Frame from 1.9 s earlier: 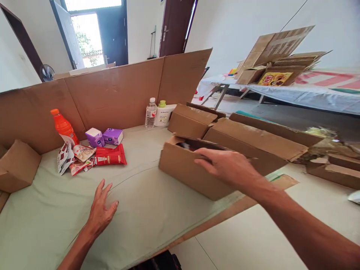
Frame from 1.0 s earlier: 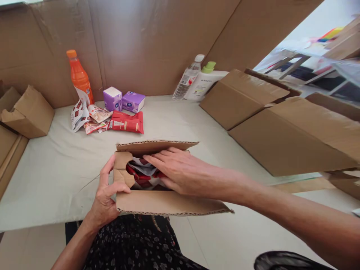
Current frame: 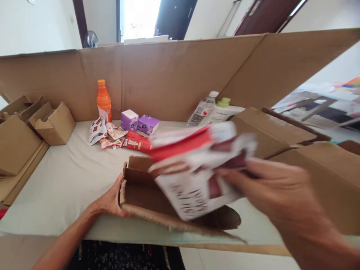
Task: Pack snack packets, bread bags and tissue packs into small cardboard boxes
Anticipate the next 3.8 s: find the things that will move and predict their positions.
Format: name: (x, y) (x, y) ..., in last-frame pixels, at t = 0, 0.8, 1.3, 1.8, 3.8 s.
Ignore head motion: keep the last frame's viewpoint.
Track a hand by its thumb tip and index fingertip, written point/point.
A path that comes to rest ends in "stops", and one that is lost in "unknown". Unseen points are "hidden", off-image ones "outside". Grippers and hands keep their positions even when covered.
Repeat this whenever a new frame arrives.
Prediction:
small open cardboard box: (111, 186) (34, 165) (49, 155) (60, 148) (60, 148)
small cardboard box with open flaps: (326, 176) (326, 176) (326, 176) (339, 185) (66, 131)
bunch of Super Meal snack packets: (197, 171) (141, 147) (128, 142) stops
plain red snack packet: (180, 144) (138, 142) (128, 142) stops

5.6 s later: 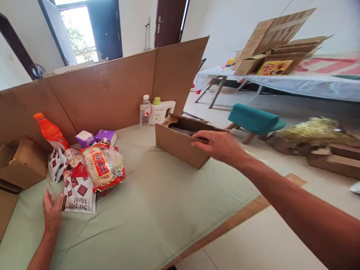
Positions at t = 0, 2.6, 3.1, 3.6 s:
taped cardboard box with barcode: (184, 141) (15, 211) stops
right hand: (191, 143)/(193, 141) (157, 162)/(157, 160) (153, 168)/(151, 165) unknown

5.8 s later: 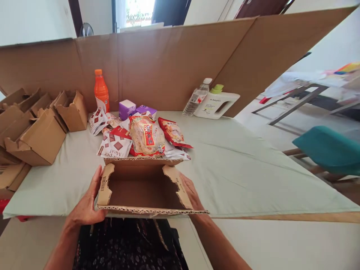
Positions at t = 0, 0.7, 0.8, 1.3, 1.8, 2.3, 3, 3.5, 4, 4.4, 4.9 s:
taped cardboard box with barcode: (145, 189) (138, 179) (138, 177) (142, 186) (143, 187) (139, 182) (141, 183) (140, 178) (142, 174) (144, 170) (147, 165)
clear and red bread bag: (146, 136) (145, 137) (142, 137) (177, 94) (162, 173) (136, 174) (141, 164) (131, 176) (141, 173) stops
left hand: (110, 207)/(98, 167) (111, 200)/(98, 163) (109, 198)/(98, 162) (122, 195)/(131, 188) (116, 191)/(116, 193) (109, 193)/(113, 191) (110, 192)/(115, 188) (111, 191)/(118, 189) (111, 189)/(100, 169) (112, 189)/(110, 170) (118, 184)/(126, 171)

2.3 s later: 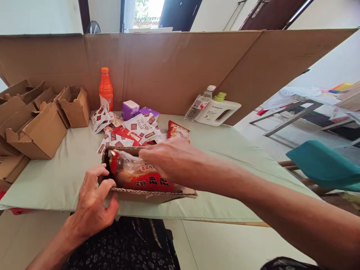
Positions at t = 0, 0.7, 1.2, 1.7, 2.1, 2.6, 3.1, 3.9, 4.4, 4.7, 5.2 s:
taped cardboard box with barcode: (143, 180) (141, 179) (144, 174) (150, 164) (157, 160) (161, 157) (155, 161) (156, 162) (153, 169) (155, 163) (145, 162)
clear and red bread bag: (141, 173) (145, 163) (133, 175) (144, 172) (144, 172) (144, 172) (152, 173) (148, 176) (143, 175) (143, 175) hidden
left hand: (111, 190)/(116, 188) (112, 189)/(118, 185) (113, 188)/(121, 186) (113, 186)/(105, 165) (114, 186)/(115, 167) (121, 181)/(130, 169) (145, 169)/(149, 173) (144, 167)/(149, 169) (140, 158)/(146, 163) (116, 189)/(116, 165) (111, 172)/(114, 156)
right hand: (162, 159)/(161, 168) (170, 156)/(181, 168) (150, 177)/(149, 186) (201, 167)/(187, 161) (186, 190)/(177, 167) (207, 180)/(179, 172) (179, 172)/(172, 170) (170, 174)/(163, 177) (168, 175)/(163, 180) (169, 174)/(162, 171) (174, 177)/(160, 156)

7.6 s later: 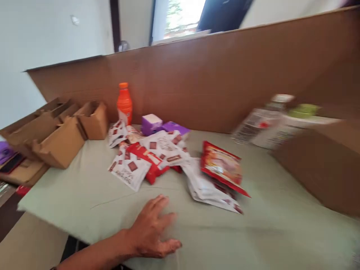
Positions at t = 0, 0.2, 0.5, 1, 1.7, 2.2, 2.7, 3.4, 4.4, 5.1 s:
small cardboard box with open flaps: (61, 143) (61, 143) (54, 145) (77, 160) (128, 193) (127, 200) (127, 200) (127, 200) (139, 211) (142, 200)
red snack packet with food picture: (223, 167) (223, 167) (223, 167) (223, 167) (213, 157) (359, 187) outside outside hidden (125, 206)
left hand: (173, 245)/(172, 214) (98, 172)/(94, 155) (51, 143)/(51, 141) unknown

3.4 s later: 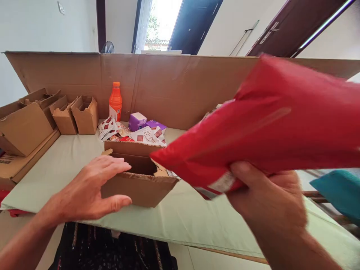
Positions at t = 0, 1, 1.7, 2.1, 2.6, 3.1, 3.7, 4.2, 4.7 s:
small cardboard box with open flaps: (141, 176) (140, 186) (141, 178) (139, 181) (140, 184) (141, 187) (141, 193) (142, 192) (138, 191)
red snack packet with food picture: (264, 127) hidden (131, 182) (143, 188) (144, 188) (144, 188) (141, 194) (140, 191) (139, 190)
plain red snack packet: (137, 143) (137, 143) (137, 143) (137, 143) (134, 144) (204, 104) (133, 169) (124, 174) (121, 173)
left hand: (126, 195)/(131, 171) (105, 187)/(105, 188) (114, 195)/(122, 193) (111, 196)/(117, 203) unknown

